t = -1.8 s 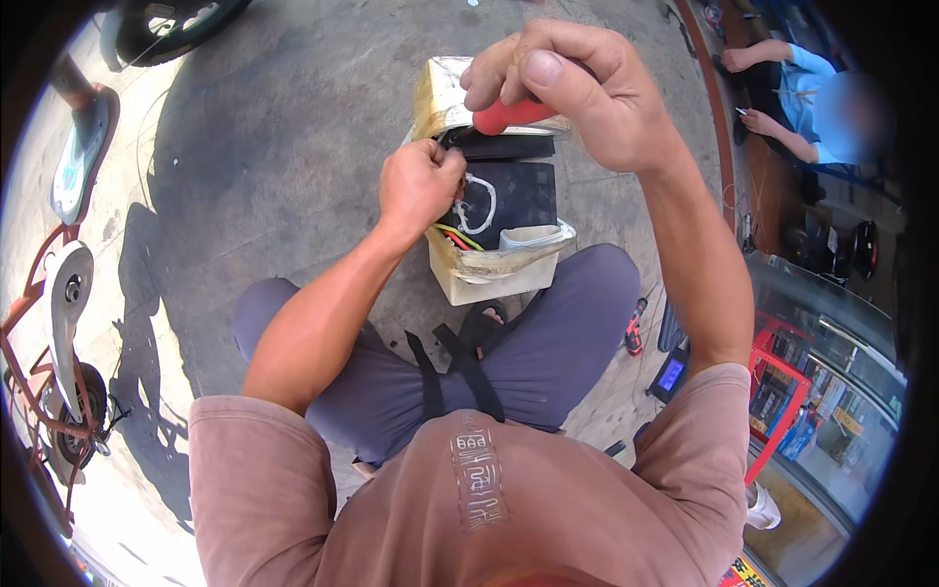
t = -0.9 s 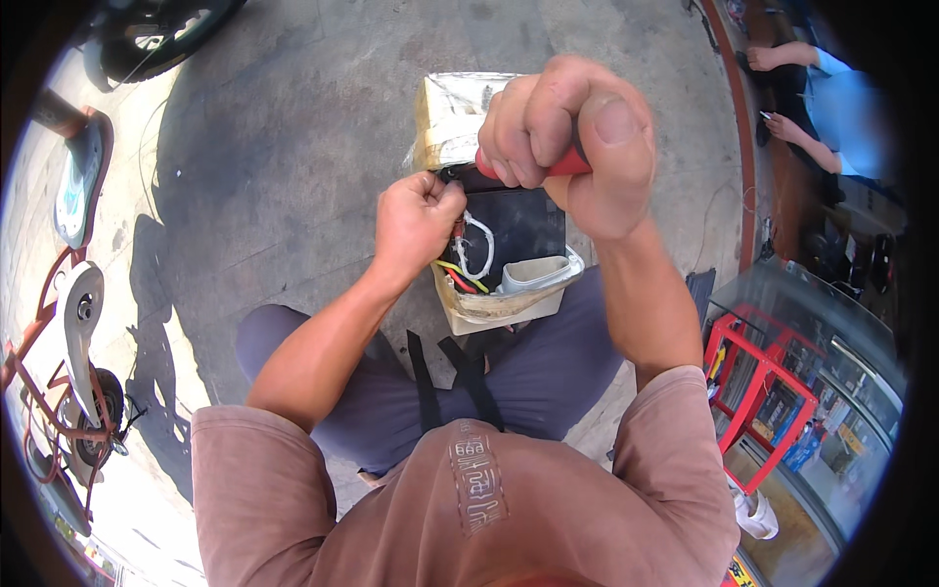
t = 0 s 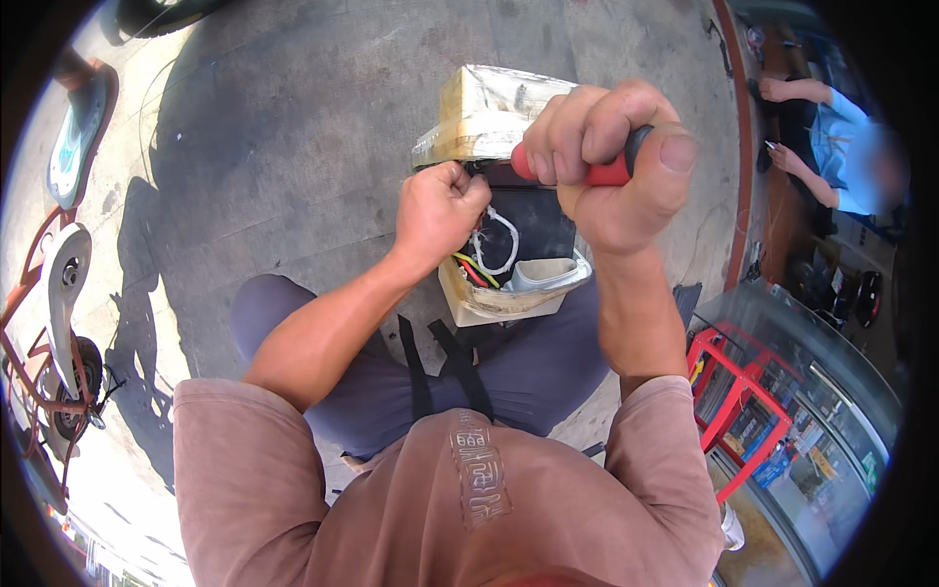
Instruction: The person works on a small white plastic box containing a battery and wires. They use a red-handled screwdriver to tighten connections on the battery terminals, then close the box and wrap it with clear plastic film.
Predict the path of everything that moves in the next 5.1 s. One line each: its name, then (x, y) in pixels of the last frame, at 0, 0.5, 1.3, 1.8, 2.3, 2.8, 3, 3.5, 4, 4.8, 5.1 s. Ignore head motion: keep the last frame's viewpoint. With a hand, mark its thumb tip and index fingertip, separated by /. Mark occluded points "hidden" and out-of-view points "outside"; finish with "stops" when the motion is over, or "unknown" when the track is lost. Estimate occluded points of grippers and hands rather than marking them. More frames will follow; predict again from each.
red-handled screwdriver: (543, 164) (549, 168) (532, 156) (596, 224) (578, 276) stops
white looped wire: (515, 239) (515, 239) (515, 239) (515, 239) (515, 239) (515, 239) (517, 238) (513, 232) (527, 221) (543, 214) (532, 220)
left hand: (481, 181)/(469, 204) (485, 187)/(471, 207) (482, 179)/(471, 200) (462, 169)/(436, 184) (454, 165)/(436, 178) (481, 192)/(462, 180) (484, 191)/(462, 177) (483, 191)/(463, 180) (483, 188)/(459, 182) (466, 211)/(444, 208) (481, 229)/(447, 220)
right hand: (685, 147)/(589, 148) (694, 154)/(592, 152) (651, 110)/(577, 127) (587, 224)/(595, 222) (617, 193)/(611, 183) (495, 162)/(498, 155) (495, 166)/(497, 159) (511, 197)/(488, 160) (529, 178)/(521, 161) (543, 189)/(550, 185) (526, 204)/(538, 191)

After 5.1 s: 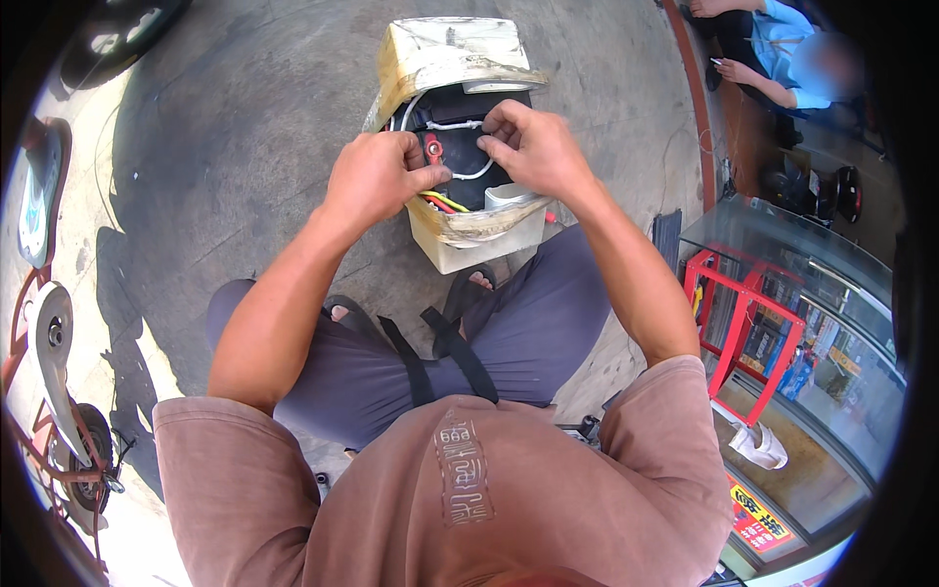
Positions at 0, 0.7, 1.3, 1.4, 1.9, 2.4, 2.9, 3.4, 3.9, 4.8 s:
yellow wire: (443, 200) (443, 200) (443, 200) (443, 200) (443, 200) (443, 200) (443, 200) (425, 198) (441, 202) (406, 192)
black battery: (469, 161) (469, 161) (469, 161) (469, 161) (475, 160) (483, 154) (490, 152) (540, 118) stops
left hand: (442, 175)/(407, 175) (444, 175)/(409, 176) (387, 143)/(377, 154) (380, 144)/(371, 154) (434, 177)/(392, 172) (427, 182)/(406, 182) (422, 187)/(401, 174) (401, 172)/(401, 177) (423, 198)/(412, 199) (375, 171)/(381, 170)
right hand: (481, 142)/(491, 128) (455, 124)/(464, 116) (490, 128)/(496, 125) (514, 127)/(519, 130) (510, 163)/(506, 160) (511, 158)/(501, 146) (511, 149)/(505, 143) (534, 118)/(532, 107) (474, 172)/(468, 153) (458, 202)/(435, 193)

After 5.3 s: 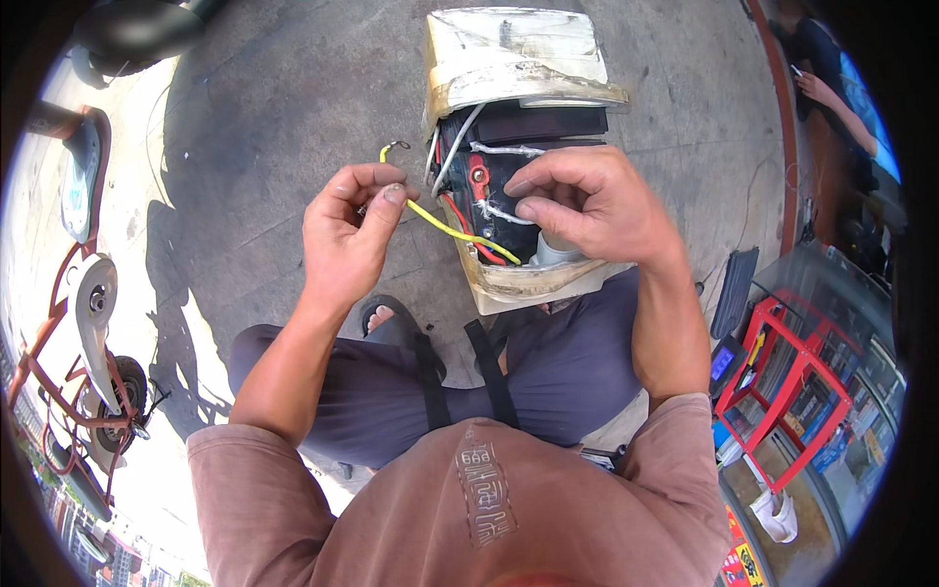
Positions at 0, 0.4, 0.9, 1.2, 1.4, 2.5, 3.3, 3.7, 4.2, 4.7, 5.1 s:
yellow wire: (433, 220) (454, 230) (445, 209) (437, 213) (433, 211) (425, 177) (448, 243) (440, 168) (465, 250) (464, 249) (475, 161)
left hand: (395, 190)/(399, 176) (435, 185)/(444, 155) (424, 163)/(435, 120) (419, 166)/(434, 125) (415, 157)/(434, 128) (460, 149)/(455, 153) (487, 156)/(489, 156) (472, 153)/(470, 155) (479, 152)/(482, 156) (463, 159)/(468, 163) (468, 165)/(474, 157)
right hand: (523, 207)/(515, 192) (524, 158)/(521, 140) (476, 205)/(477, 185) (461, 221)/(453, 203) (468, 224)/(464, 207) (486, 171)/(481, 155) (511, 162)/(502, 153) (510, 169)/(497, 153) (499, 171)/(495, 159) (491, 166)/(487, 153) (492, 157)/(493, 145)

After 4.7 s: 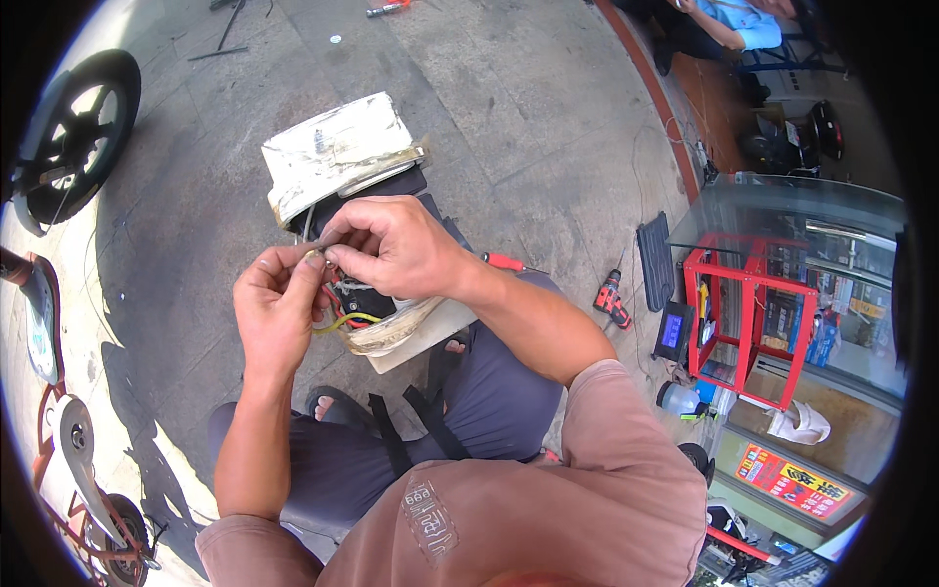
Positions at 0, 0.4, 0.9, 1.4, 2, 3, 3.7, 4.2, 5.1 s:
red-handled screwdriver: (508, 263) (508, 263) hidden hidden hidden hidden hidden hidden (524, 241)
yellow wire: (329, 324) (316, 254) (329, 244) (336, 256) (340, 254) (326, 300) (323, 278) (307, 294) (293, 312)
left hand: (314, 254)/(321, 255) (318, 257)/(324, 248) (325, 263)/(328, 236) (321, 268)/(336, 253) (321, 259)/(331, 245) (334, 319)/(342, 299) (346, 275)/(346, 257) (331, 292)/(327, 292) (320, 301)/(316, 301)
right hand: (335, 252)/(330, 243) (336, 244)/(335, 234) (365, 215)/(358, 209) (364, 255)/(358, 250) (375, 257)/(366, 256) (376, 291)/(370, 280) (370, 285)/(364, 271) (366, 291)/(370, 273) (520, 247)/(525, 229)

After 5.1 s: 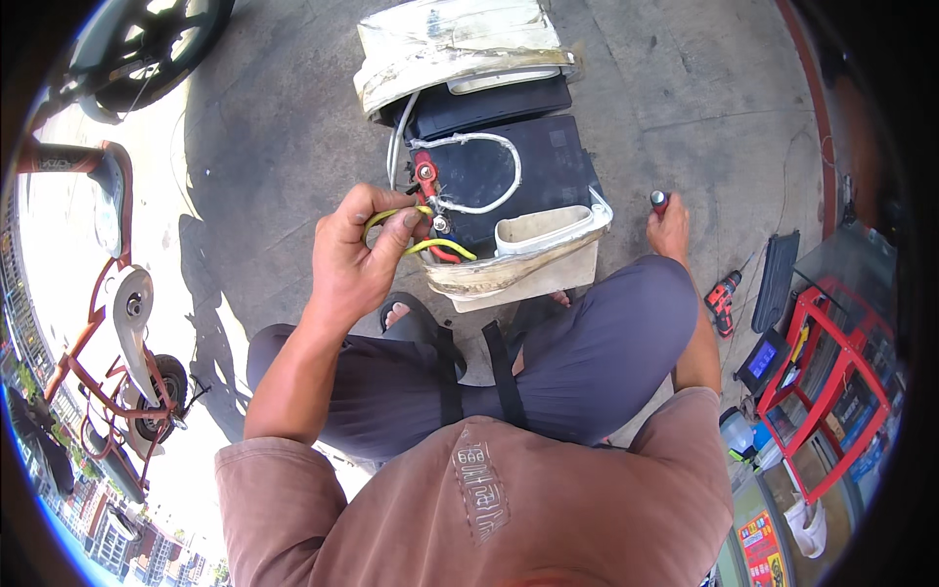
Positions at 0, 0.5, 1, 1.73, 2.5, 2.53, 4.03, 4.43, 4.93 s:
red-handled screwdriver: (660, 204) (633, 264) (543, 300) (536, 298) (512, 302) (513, 302) (475, 299) (467, 316) (462, 311)
yellow wire: (374, 222) (420, 218) (418, 212) (416, 211) (405, 220) (406, 218) (399, 217) stops
left hand: (409, 214)/(405, 213) (433, 219)/(428, 212) (432, 217)/(425, 211) (433, 216)/(424, 212) (437, 220)/(430, 219) (437, 220)/(431, 219) (420, 211)/(432, 201) (416, 209)/(429, 199) (417, 217)/(426, 203)
right hand: (652, 207)/(662, 190) (686, 320)/(896, 273) (569, 356)/(687, 352) (540, 358)/(651, 348) (531, 367)/(614, 355) (531, 368)/(608, 353) (493, 358)/(481, 297) (526, 359)/(450, 327) (492, 392)/(486, 315)

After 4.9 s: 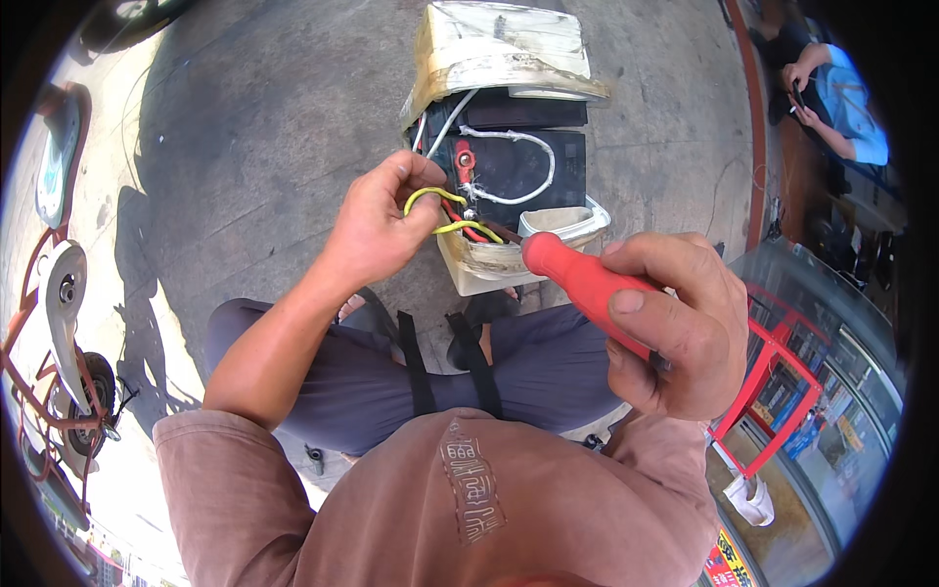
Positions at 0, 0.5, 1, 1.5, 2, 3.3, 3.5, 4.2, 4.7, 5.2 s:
red-handled screwdriver: (572, 273) (594, 258) (603, 252) (594, 261) (594, 250) (586, 260) (584, 262) (594, 264) (588, 267) (590, 273)
yellow wire: (412, 198) (413, 198) (430, 188) (433, 187) (456, 173) (500, 187) (506, 186) (502, 170) (508, 175) (493, 229)
left hand: (434, 199)/(444, 187) (432, 200)/(441, 188) (452, 195)/(449, 182) (436, 228)/(462, 173) (452, 215)/(485, 158) (483, 178)/(489, 162) (490, 174)/(492, 159) (456, 198)/(497, 157) (460, 196)/(503, 164) (492, 203)/(513, 192)
right hand: (575, 348)/(623, 270) (578, 330)/(638, 250) (580, 339)/(638, 254) (578, 339)/(634, 258) (600, 310)/(642, 246) (571, 310)/(577, 257) (597, 303)/(611, 251) (608, 311)/(635, 253) (610, 312)/(622, 277) (599, 324)/(621, 288)

